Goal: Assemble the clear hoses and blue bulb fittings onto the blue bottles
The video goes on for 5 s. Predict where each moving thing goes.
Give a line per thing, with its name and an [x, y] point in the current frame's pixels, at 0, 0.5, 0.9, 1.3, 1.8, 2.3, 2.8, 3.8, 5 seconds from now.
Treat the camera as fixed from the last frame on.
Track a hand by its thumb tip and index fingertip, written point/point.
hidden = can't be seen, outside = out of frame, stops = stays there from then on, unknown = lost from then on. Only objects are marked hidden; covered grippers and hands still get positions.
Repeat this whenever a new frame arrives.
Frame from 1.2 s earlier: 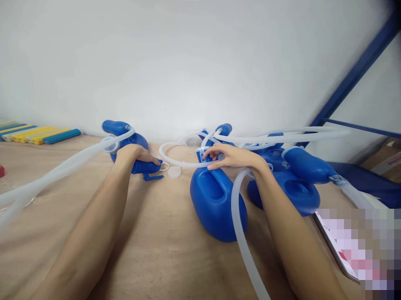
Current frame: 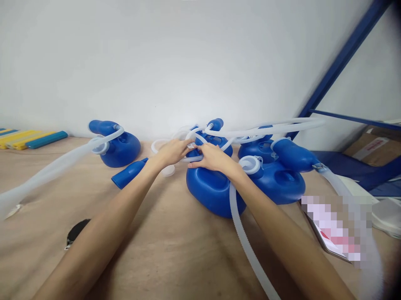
blue bottle: [213, 188] [214, 184] [215, 182] [215, 182] [216, 180] [216, 179] [216, 179] [215, 179] [214, 176]
white plastic ring: hidden hidden hidden hidden hidden hidden [158, 144] [194, 149] [179, 154]
left hand: [193, 146]/[194, 143] [166, 134]/[167, 124] [197, 153]/[179, 158] [196, 155]/[180, 159] [164, 151]/[152, 153] [148, 162]/[143, 159] [165, 148]/[160, 143] [198, 157]/[200, 151] [160, 166]/[163, 163]
right hand: [187, 166]/[192, 154] [190, 172]/[190, 159] [193, 173]/[189, 157] [192, 173]/[189, 158] [194, 174]/[190, 152] [204, 148]/[197, 143] [194, 168]/[194, 152] [200, 153]/[207, 159] [206, 168]/[207, 160]

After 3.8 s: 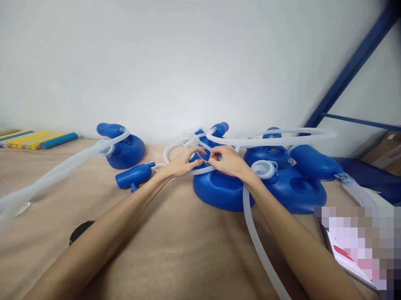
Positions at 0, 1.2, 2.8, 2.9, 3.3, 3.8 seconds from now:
blue bulb fitting with handle: [135, 176] [135, 176] [190, 182] [195, 168] [211, 141] [206, 143]
white plastic ring: hidden [164, 166] hidden hidden [166, 122] [185, 127]
white plastic ring: [199, 153] [184, 158] stops
left hand: [203, 161]/[205, 155] [165, 169]/[168, 166] [204, 149]/[206, 150] [197, 146]/[198, 146] [172, 108]/[176, 110] [188, 119]/[195, 121]
right hand: [206, 157]/[213, 163] [211, 173]/[212, 165] [197, 187]/[185, 151] [198, 182]/[193, 148] [205, 151]/[215, 144] [200, 153]/[212, 142]

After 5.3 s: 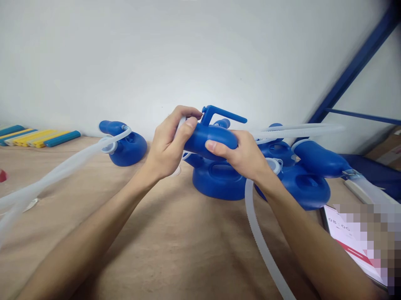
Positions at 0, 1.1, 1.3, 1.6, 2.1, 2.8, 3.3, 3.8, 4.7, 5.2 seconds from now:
blue bulb fitting with handle: [211, 140] [209, 141] [207, 141] [209, 140] [216, 145] [161, 181] [166, 172] [170, 169] stops
white plastic ring: [182, 125] [181, 125] [179, 126] [181, 129] [191, 142] hidden hidden [126, 175] stops
clear corrugated hose: [282, 133] [282, 133] [282, 133] [282, 133] [282, 133] [271, 102] [227, 125] [210, 133] [312, 139] [292, 159]
left hand: [197, 117]/[203, 119] [195, 114]/[196, 124] [195, 113]/[195, 123] [207, 126]/[204, 116] [220, 153]/[220, 112] [169, 168]/[171, 168] [169, 161]/[174, 159] [172, 128]/[169, 126] [182, 136]/[180, 130] [178, 172]/[179, 164]
right hand: [202, 142]/[215, 149] [205, 143]/[222, 152] [204, 143]/[222, 152] [205, 142]/[217, 150] [214, 140]/[219, 154] [239, 132]/[236, 134] unknown

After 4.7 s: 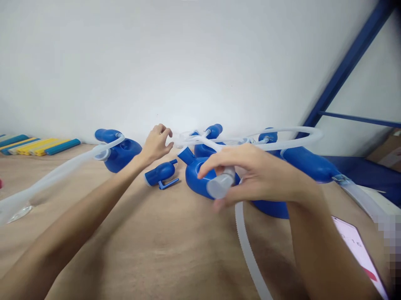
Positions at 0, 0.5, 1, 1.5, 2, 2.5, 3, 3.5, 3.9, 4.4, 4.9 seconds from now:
blue bulb fitting with handle: [160, 173] [160, 173] [160, 173] [160, 173] [160, 173] [166, 163] [176, 145] [182, 141] [182, 144] [177, 136] [185, 149]
blue bottle: [202, 177] [202, 177] [210, 182] [205, 188] [205, 187] [205, 188] [199, 189] stops
white plastic ring: [116, 182] [116, 182] [116, 182] [116, 182] [116, 182] [120, 174] [126, 162] [139, 135] [137, 133] [135, 132] hidden
translucent white cap: hidden hidden [169, 174] [163, 162] [145, 158] [145, 153] [145, 147] [146, 135] [144, 133] [143, 130] [151, 140]
clear corrugated hose: [269, 146] [275, 163] [267, 160] [269, 163] [267, 163] [269, 163] [253, 147] [257, 137] [252, 131] [254, 129] [253, 125]
left hand: [173, 142]/[172, 137] [170, 178]/[172, 169] [169, 181]/[171, 171] [161, 166]/[169, 158] [144, 164]/[151, 154] unknown
right hand: [206, 205]/[207, 184] [216, 172]/[207, 162] [217, 167]/[210, 158] [206, 176]/[199, 165] [205, 176]/[199, 164] [204, 176]/[199, 163] [190, 149]/[193, 118] [198, 150]/[199, 121] [208, 141]/[198, 122] [199, 130]/[196, 129] [182, 163]/[190, 130]

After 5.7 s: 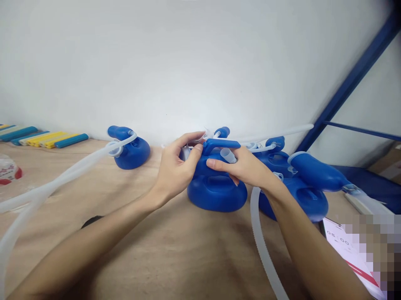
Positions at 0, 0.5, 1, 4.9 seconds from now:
blue bulb fitting with handle: [210, 157] [209, 158] [210, 159] [159, 164]
translucent white cap: [184, 153] hidden hidden [143, 165]
clear corrugated hose: [276, 133] [272, 134] [275, 133] [264, 148]
left hand: [201, 146]/[207, 136] [204, 145]/[208, 149] [205, 146]/[205, 146] unknown
right hand: [204, 165]/[202, 149] [203, 164]/[200, 152] [202, 163]/[201, 155] [370, 87]/[304, 100]

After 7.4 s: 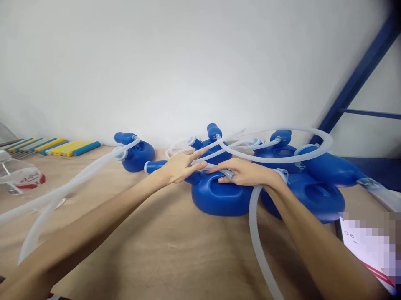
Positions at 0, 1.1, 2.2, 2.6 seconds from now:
blue bottle: [221, 193] [221, 195] [224, 203] [227, 209]
left hand: [206, 162]/[209, 148] [195, 177]/[193, 166] [200, 183]/[200, 178] [200, 182]/[202, 180]

